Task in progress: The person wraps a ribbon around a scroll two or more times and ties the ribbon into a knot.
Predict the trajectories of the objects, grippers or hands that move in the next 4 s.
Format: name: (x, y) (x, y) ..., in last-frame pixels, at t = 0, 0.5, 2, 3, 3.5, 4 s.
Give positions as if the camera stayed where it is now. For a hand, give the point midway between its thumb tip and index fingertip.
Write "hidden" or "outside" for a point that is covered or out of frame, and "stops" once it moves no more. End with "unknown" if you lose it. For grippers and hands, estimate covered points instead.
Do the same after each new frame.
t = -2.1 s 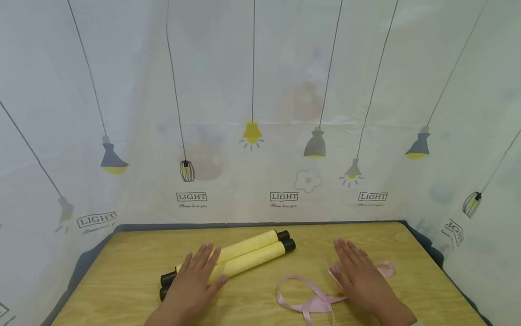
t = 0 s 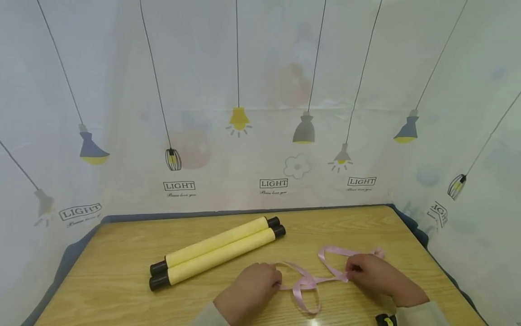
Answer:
pink satin ribbon: (309, 283) (311, 279) (307, 278) (263, 271) (260, 275) (257, 298)
left hand: (279, 283) (276, 277) (268, 258) (173, 262) (126, 274) (115, 302)
right hand: (342, 271) (343, 265) (345, 264) (346, 264) (375, 259) unknown

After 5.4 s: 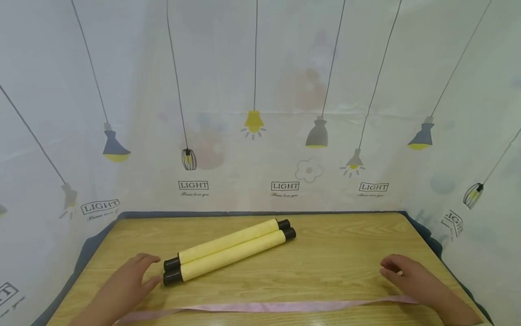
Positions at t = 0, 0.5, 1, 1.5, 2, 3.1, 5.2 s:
yellow scroll with black ends: (231, 251) (231, 251) (236, 247) (236, 247) (238, 245) (266, 259) hidden
pink satin ribbon: (269, 307) (269, 307) (274, 306) (274, 306) (275, 306) (280, 303) (246, 303)
left hand: (169, 265) (227, 240) (241, 242) (239, 242) (240, 243) (265, 261) unknown
right hand: (374, 263) (335, 286) (339, 297) (338, 296) (338, 296) (337, 295) (321, 256)

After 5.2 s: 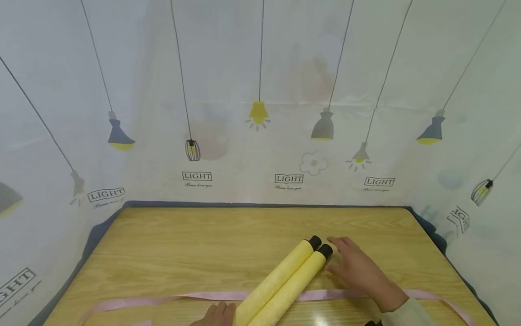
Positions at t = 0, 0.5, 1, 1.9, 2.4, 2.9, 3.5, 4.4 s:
yellow scroll with black ends: hidden (274, 296) (286, 287) (287, 283) stops
pink satin ribbon: (240, 295) (240, 295) (240, 295) (240, 295) (240, 295) (240, 295) (240, 295) (258, 296)
right hand: (323, 250) (300, 253) (299, 241) (287, 238) (288, 236) (317, 239) (363, 274) (371, 278)

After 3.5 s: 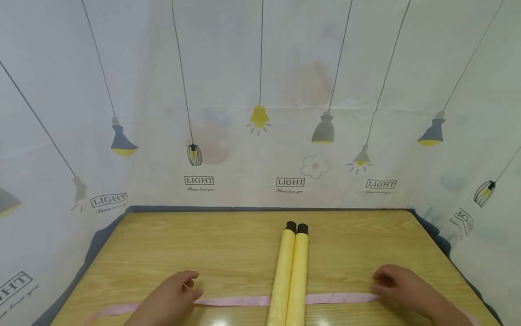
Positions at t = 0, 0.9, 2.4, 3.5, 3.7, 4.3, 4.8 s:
pink satin ribbon: (260, 301) (260, 298) (268, 298) (340, 306) (335, 304) (331, 300) (339, 296)
left hand: (207, 278) (184, 292) (189, 259) (263, 199) (285, 195) (343, 200) (338, 225)
right hand: (366, 278) (375, 281) (392, 286) (388, 288) (386, 289) (380, 292) (374, 294)

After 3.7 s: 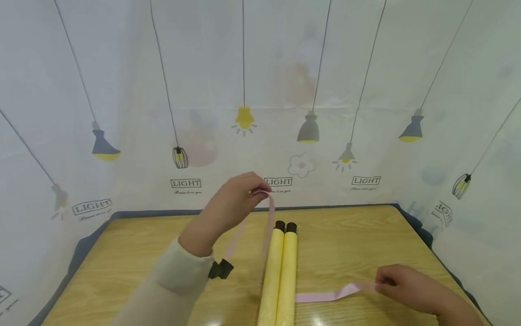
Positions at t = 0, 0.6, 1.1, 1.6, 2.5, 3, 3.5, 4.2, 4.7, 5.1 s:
pink satin ribbon: (301, 298) (302, 298) (307, 296) (307, 297) (306, 296) (305, 297) (315, 289) (315, 283) (306, 268) (303, 266)
left hand: (270, 194) (327, 198) (325, 223) (313, 226) (305, 251) (309, 257) (313, 261) (307, 255) (305, 255) (294, 257)
right hand: (371, 283) (365, 286) (360, 288) (354, 283) (347, 277) (345, 275) (352, 276) (344, 267) (315, 254) (308, 252)

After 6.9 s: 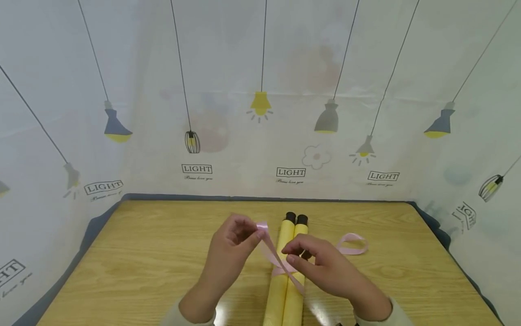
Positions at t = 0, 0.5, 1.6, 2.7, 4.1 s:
pink satin ribbon: (282, 267) (284, 268) (292, 267) (302, 266) (301, 263)
left hand: (262, 226) (268, 234) (266, 233) (285, 259) (288, 260)
right hand: (284, 252) (269, 239) (291, 226) (311, 209) (309, 212)

